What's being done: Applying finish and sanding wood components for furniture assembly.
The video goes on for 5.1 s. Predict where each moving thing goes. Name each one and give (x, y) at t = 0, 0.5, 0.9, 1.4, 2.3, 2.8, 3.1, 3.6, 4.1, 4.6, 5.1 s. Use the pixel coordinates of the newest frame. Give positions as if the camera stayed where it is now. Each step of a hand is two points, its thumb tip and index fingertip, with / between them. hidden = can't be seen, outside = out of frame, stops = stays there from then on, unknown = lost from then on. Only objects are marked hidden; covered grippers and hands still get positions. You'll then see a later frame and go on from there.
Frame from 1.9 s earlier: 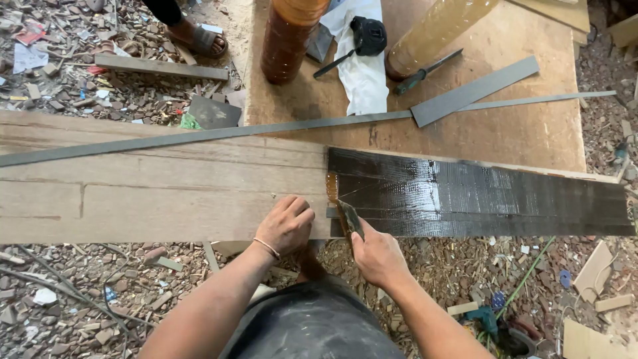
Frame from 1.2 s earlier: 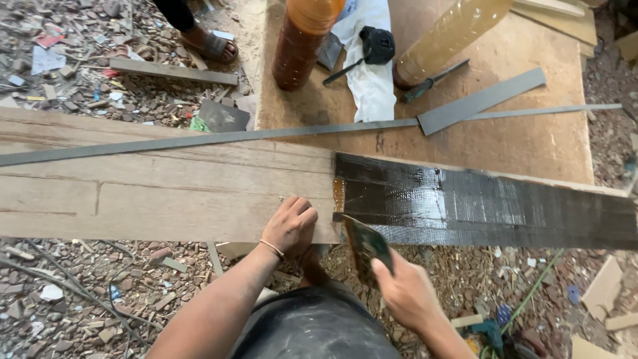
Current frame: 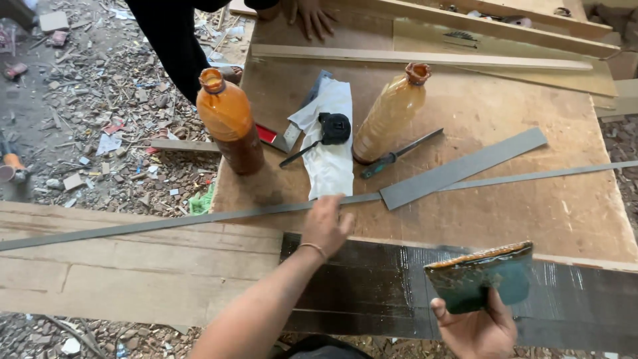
green glue scraper: (480, 278) (547, 358) (539, 355) outside outside outside outside (262, 318) (261, 313) (252, 336) outside
short wide gray laminate strip: (464, 169) (476, 174) (410, 198) (136, 315) (167, 291) (129, 295) (124, 291) (117, 284) (120, 276) (127, 275) (76, 322)
left hand: (350, 215)/(341, 195) (407, 211)/(400, 191) (277, 288)/(292, 248) (4, 335)/(43, 286) (37, 283)/(75, 249) (121, 305)/(137, 272) (139, 313)/(156, 278) (174, 305)/(205, 290) (177, 302)/(205, 287) (174, 308)/(206, 288) (295, 159)/(250, 91)
right hand: (497, 289)/(481, 265) outside/(545, 339) outside/(540, 339) outside outside outside outside (227, 338)/(254, 306) (226, 333)/(255, 303) outside/(249, 332) outside

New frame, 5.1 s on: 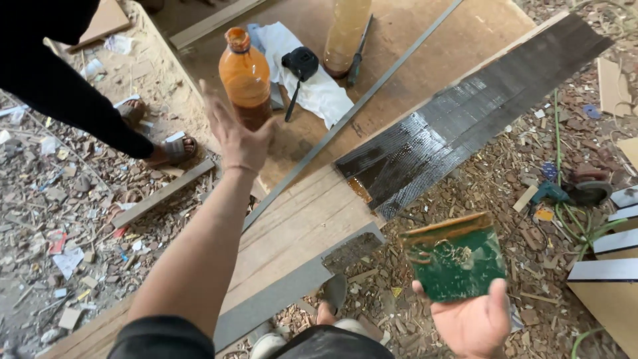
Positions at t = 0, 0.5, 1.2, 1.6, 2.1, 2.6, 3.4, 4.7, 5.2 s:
green glue scraper: (455, 259) (411, 293) (339, 284) (338, 290) (338, 294) (405, 262) (485, 233) (369, 257) (370, 256)
short wide gray laminate strip: (274, 297) (274, 297) (274, 297) (274, 297) (274, 297) (274, 297) (274, 297) (264, 314) (262, 313)
orange bottle of brown glue: (246, 82) (150, 122) (174, 320) (199, 307) (196, 312) (196, 299) (233, 244) (264, 105) (264, 105)
left hand: (278, 121)/(202, 84) (157, 134)/(105, 100) (221, 348)/(234, 270) (210, 331)/(241, 247) (209, 331)/(231, 257) (251, 333)/(273, 245) (281, 266)/(283, 191) (317, 298)/(328, 273) (315, 299)/(328, 274)
right hand: (524, 291)/(469, 238) (431, 300)/(426, 283) (361, 296)/(346, 265) (360, 311)/(341, 269) (359, 315)/(336, 272) (417, 293)/(426, 243) (507, 260)/(482, 217) (358, 293)/(360, 257) (360, 288)/(360, 254)

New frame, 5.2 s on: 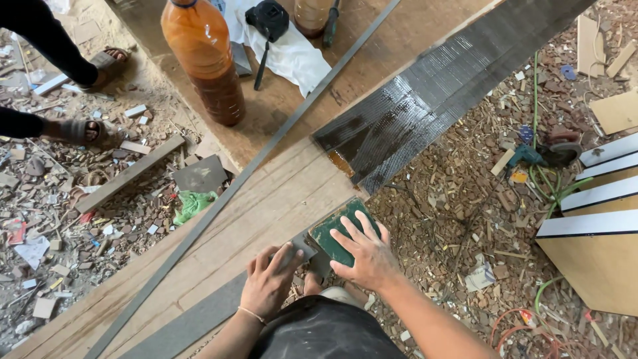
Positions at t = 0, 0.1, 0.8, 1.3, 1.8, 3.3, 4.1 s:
green glue scraper: (344, 232) (344, 231) (346, 224) (374, 252) (335, 250) (302, 259) (270, 286)
short wide gray laminate strip: (231, 297) (231, 297) (234, 297) (238, 294) (236, 295) (243, 296) (245, 294)
left hand: (288, 279)/(300, 252) (288, 279)/(301, 252) (288, 278)/(301, 252) (293, 277)/(303, 251) (295, 276)/(297, 261) (262, 304)/(267, 278) (221, 341)/(223, 313)
right hand: (333, 266)/(334, 231) (333, 264)/(334, 230) (338, 259)/(338, 225) (367, 284)/(363, 249) (324, 284)/(322, 247) (291, 296)/(292, 257) (256, 329)/(259, 286)

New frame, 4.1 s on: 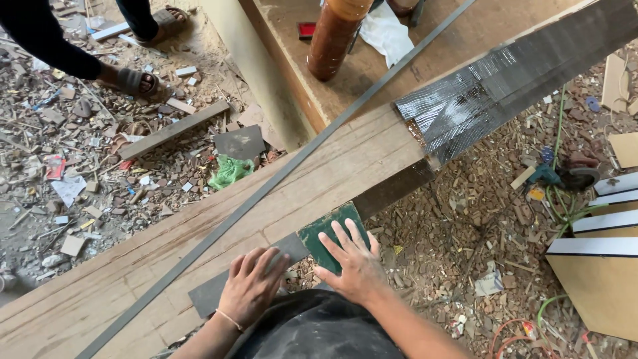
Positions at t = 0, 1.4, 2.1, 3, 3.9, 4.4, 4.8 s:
green glue scraper: (334, 236) (349, 246) (327, 258) (341, 267) (298, 263) (290, 265) (316, 295)
short wide gray laminate strip: (314, 237) (316, 235) (323, 228) (332, 227) (332, 228) (320, 233) (313, 235)
left hand: (280, 282)/(286, 255) (284, 283)/(295, 261) (273, 294)/(275, 267) (259, 292)/(267, 266) (236, 310)/(249, 284) (239, 308)/(245, 282) (231, 307)/(244, 278)
right hand: (317, 273)/(322, 235) (336, 277)/(339, 244) (312, 295)/(320, 254) (324, 301)/(326, 262) (280, 302)/(285, 260) (273, 299)/(280, 261) (296, 328)/(305, 293)

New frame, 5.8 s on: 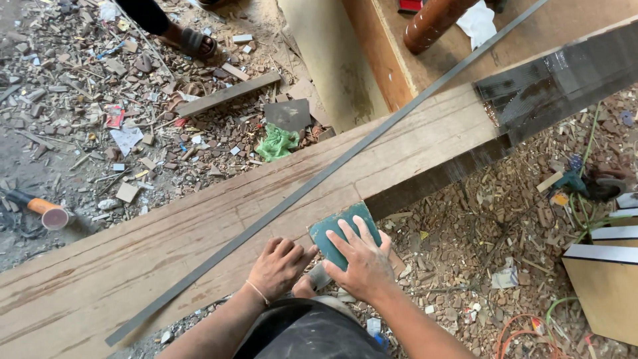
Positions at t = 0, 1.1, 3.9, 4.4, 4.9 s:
green glue scraper: (344, 233) (432, 290) outside outside outside
short wide gray laminate strip: (397, 196) (432, 196) (554, 1) stops
left hand: (301, 269)/(316, 246) (319, 266)/(319, 222) (556, 114)/(563, 73) (542, 130)/(544, 106) (487, 147)/(473, 164)
right hand: (325, 265)/(331, 231) (458, 308)/(425, 281) outside outside outside/(636, 91)

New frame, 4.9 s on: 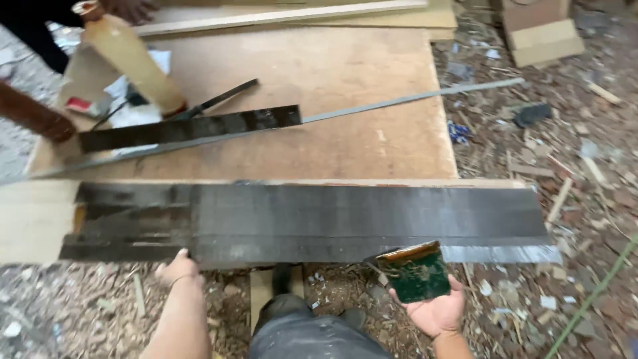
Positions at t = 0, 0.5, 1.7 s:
green glue scraper: (414, 272) (402, 262) (437, 261)
long dark glue-coated laminate strip: (309, 254) (309, 254) (222, 235)
left hand: (184, 249)/(168, 260) (155, 255)/(144, 268) (113, 218)/(137, 179)
right hand: (451, 275)/(418, 258) (434, 268)/(405, 244) (473, 266)/(450, 244)

